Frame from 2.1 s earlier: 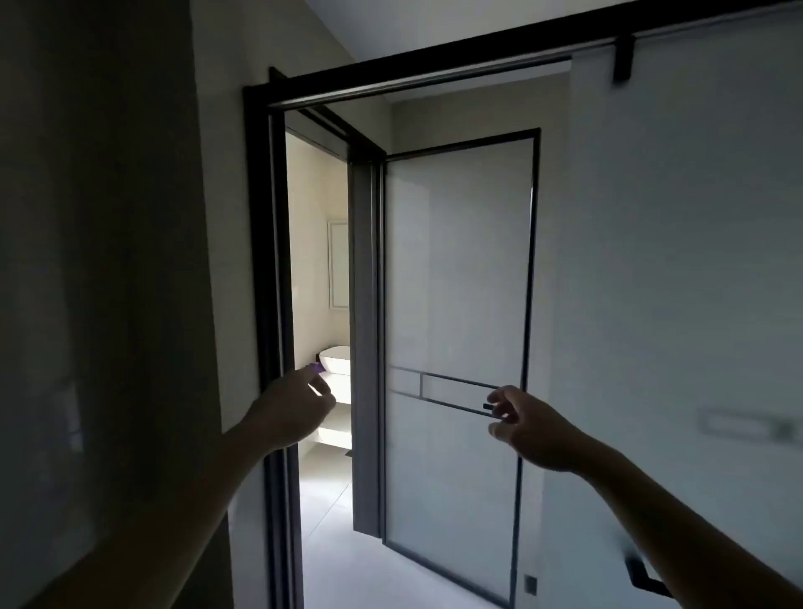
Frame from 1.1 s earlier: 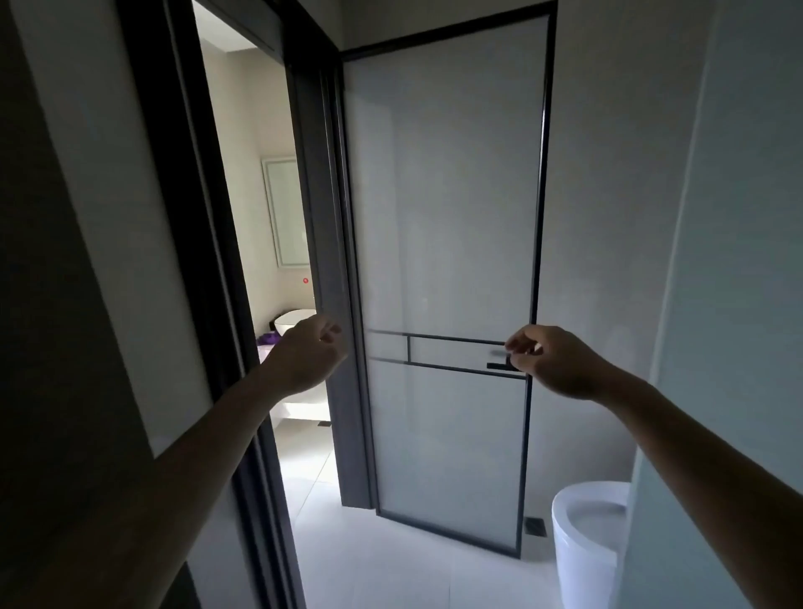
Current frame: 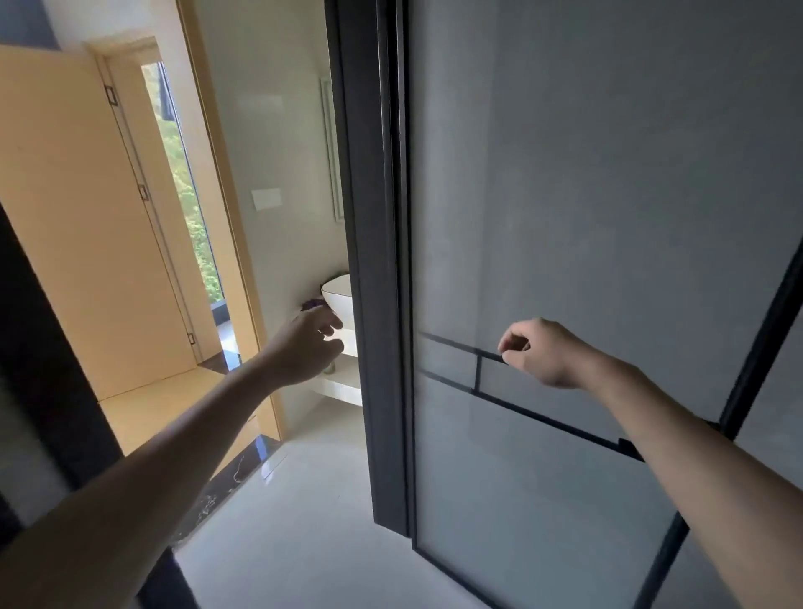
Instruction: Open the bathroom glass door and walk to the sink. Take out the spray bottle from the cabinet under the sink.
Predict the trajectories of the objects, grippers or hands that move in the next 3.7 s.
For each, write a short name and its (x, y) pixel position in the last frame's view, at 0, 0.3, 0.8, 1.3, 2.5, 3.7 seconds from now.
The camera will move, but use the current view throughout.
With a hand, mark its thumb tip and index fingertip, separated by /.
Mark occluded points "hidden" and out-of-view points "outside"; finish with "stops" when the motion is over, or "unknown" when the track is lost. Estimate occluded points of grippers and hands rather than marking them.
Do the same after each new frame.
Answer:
left hand: (335, 344)/(340, 330) (334, 307)/(336, 299) (298, 315)/(298, 311) (267, 305)/(270, 297) (280, 326)/(285, 319) (318, 355)/(326, 358)
right hand: (506, 356)/(502, 359) (448, 313)/(444, 316) (366, 288)/(363, 282) (314, 290)/(311, 287) (327, 342)/(333, 341) (354, 370)/(358, 374)

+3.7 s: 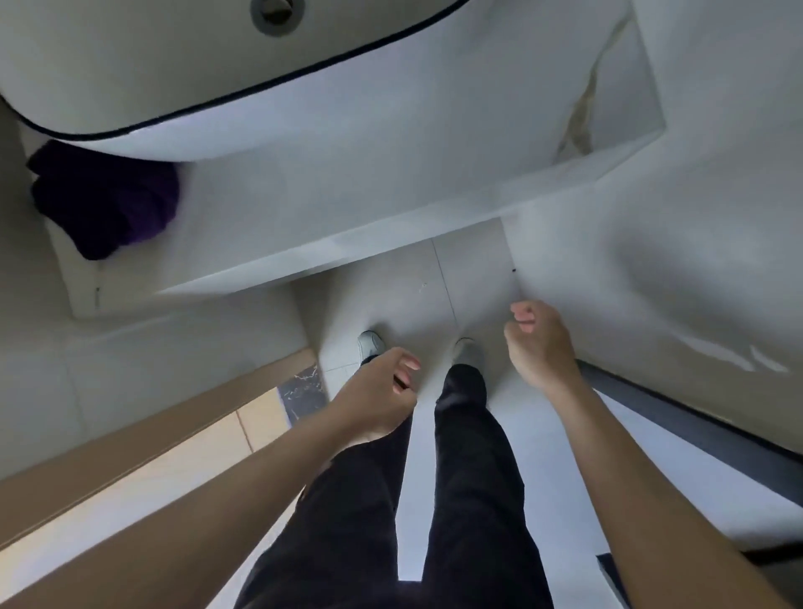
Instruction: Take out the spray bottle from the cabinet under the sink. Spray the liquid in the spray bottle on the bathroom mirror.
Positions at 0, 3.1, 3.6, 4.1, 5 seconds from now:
translucent white spray bottle with green trigger: hidden (405, 344) (290, 101) outside outside
right hand: (514, 329)/(511, 312) (427, 253)/(435, 292) outside unknown

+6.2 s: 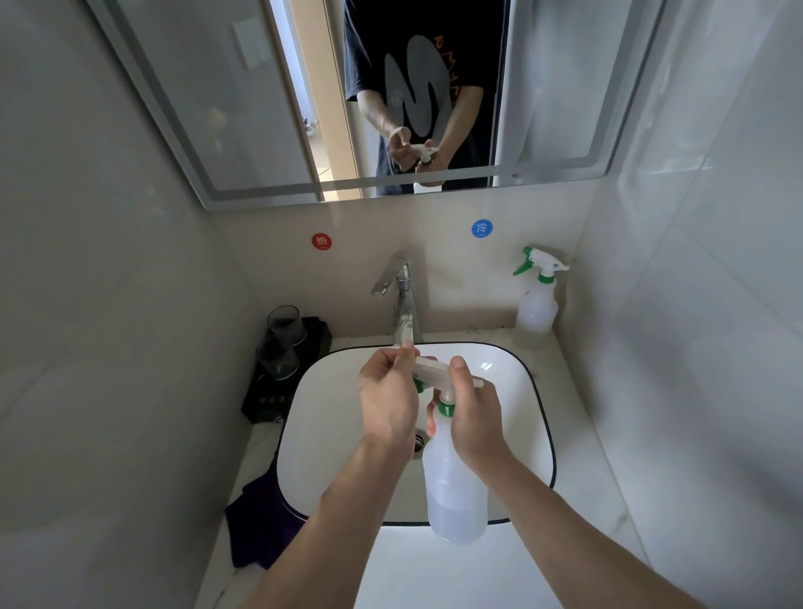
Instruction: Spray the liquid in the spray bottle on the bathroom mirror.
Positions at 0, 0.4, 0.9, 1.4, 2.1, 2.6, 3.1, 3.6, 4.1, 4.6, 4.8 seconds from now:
translucent white spray bottle with green trigger: (453, 460) (456, 462) (455, 459) (454, 459) (454, 457) (455, 461) (453, 465) (453, 471) (458, 477) (445, 481) (444, 482)
left hand: (404, 347)/(418, 359) (409, 349)/(423, 366) (400, 350)/(411, 373) (407, 342)/(406, 366) (400, 355)/(420, 361) (405, 345)/(412, 371) (405, 362)/(416, 373) (408, 356)/(410, 382) (385, 335)/(423, 369) (377, 343)/(430, 361) (382, 360)/(435, 377)
right hand: (457, 359)/(419, 388) (456, 362)/(420, 398) (455, 359)/(434, 412) (452, 355)/(437, 411) (453, 356)/(437, 407) (455, 360)/(434, 408) (456, 364)/(433, 408) (456, 367)/(433, 412) (455, 375)/(419, 380) (409, 414)/(405, 390) (407, 404)/(400, 409)

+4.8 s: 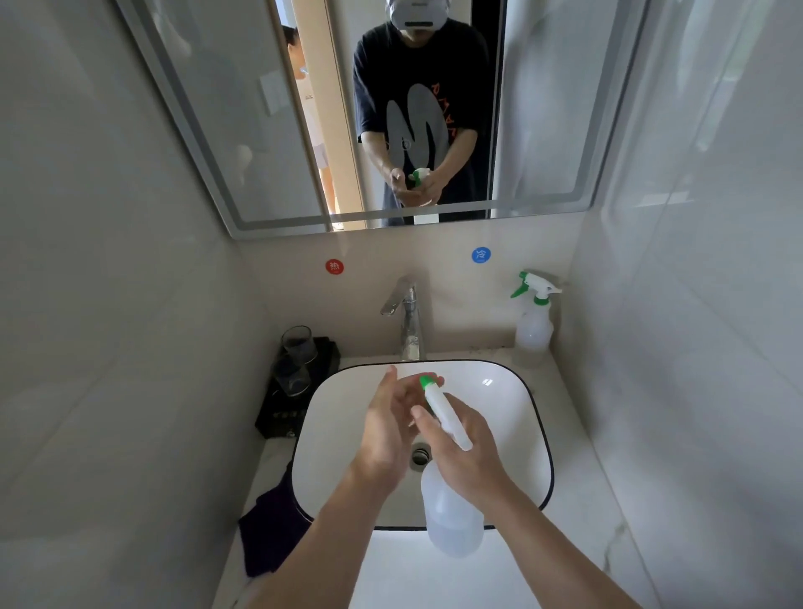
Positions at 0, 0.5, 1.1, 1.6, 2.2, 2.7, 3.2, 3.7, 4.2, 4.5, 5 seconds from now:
translucent white spray bottle with green trigger: (450, 477) (450, 474) (450, 478) (444, 466) (454, 356) (412, 348) (454, 356) (544, 352) (576, 334) (594, 319) (615, 270)
left hand: (394, 370)/(441, 386) (401, 376)/(449, 395) (391, 397)/(446, 409) (431, 458)/(440, 374) (476, 391)/(472, 336) (441, 375)/(437, 318) (472, 400)/(484, 331) (576, 397)/(564, 332) (612, 374)/(586, 318) (628, 362)/(604, 307) (647, 311)/(618, 261)
right hand: (417, 408)/(411, 413) (425, 401)/(415, 407) (423, 406)/(416, 421) (426, 389)/(417, 382) (441, 257)/(438, 248) (424, 227)/(403, 263) (496, 253)/(459, 266) (596, 235)/(557, 268) (625, 215)/(583, 241) (652, 197)/(610, 233) (682, 115)/(619, 170)

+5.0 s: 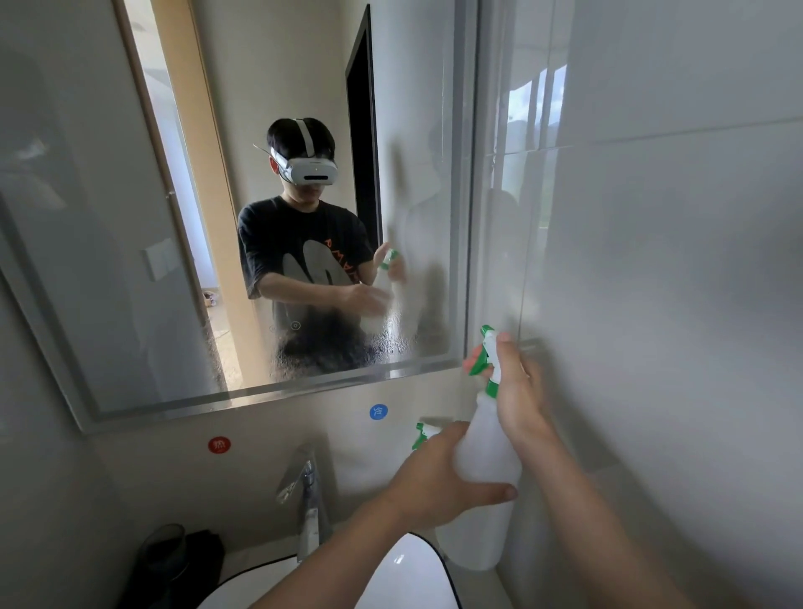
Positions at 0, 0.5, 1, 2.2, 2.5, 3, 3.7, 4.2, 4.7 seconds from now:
translucent white spray bottle with green trigger: (484, 455) (478, 410) (472, 362) (470, 269) (479, 221) (504, 213) (519, 123) (482, 110) (422, 113)
left hand: (516, 495)/(487, 437) (511, 451)/(482, 399) (499, 399)/(474, 360) (503, 297)/(479, 263) (514, 249)/(492, 215) (540, 243)/(516, 199) (546, 151)/(530, 110) (513, 135)/(499, 93) (449, 144)/(440, 98)
right hand: (501, 335)/(471, 365) (495, 288)/(475, 325) (494, 234)/(468, 269) (500, 117)/(483, 162) (515, 43)/(495, 95) (529, 28)/(500, 89) outside outside outside

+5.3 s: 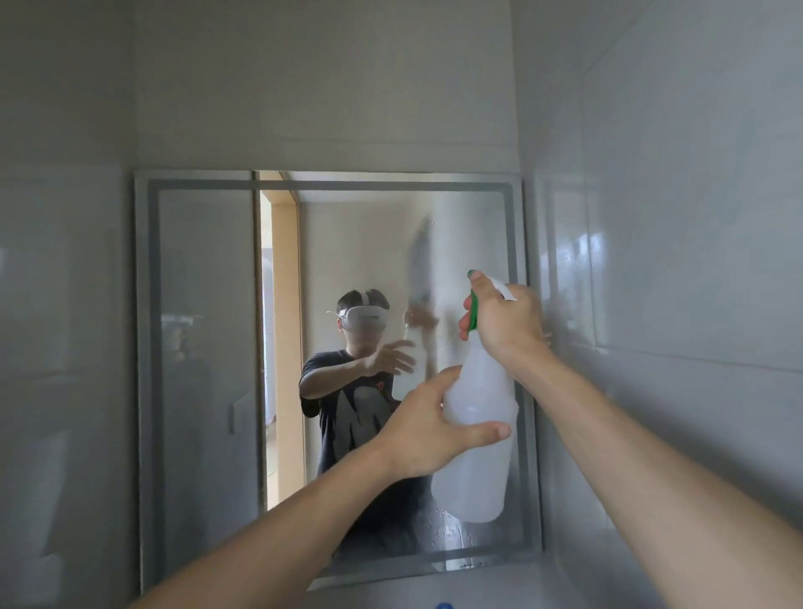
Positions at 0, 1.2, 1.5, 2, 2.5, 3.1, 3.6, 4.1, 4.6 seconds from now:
translucent white spray bottle with green trigger: (478, 402) (471, 521) (480, 576) outside outside outside outside outside outside
left hand: (507, 429)/(490, 383) (495, 556)/(476, 497) (499, 604)/(479, 538) outside/(481, 591) outside outside outside outside outside
right hand: (476, 273)/(467, 312) (444, 379)/(444, 402) (436, 414)/(438, 451) (424, 462)/(420, 492) (406, 525)/(408, 568) (366, 551)/(365, 601) (305, 550)/(298, 593) (266, 608)/outside outside

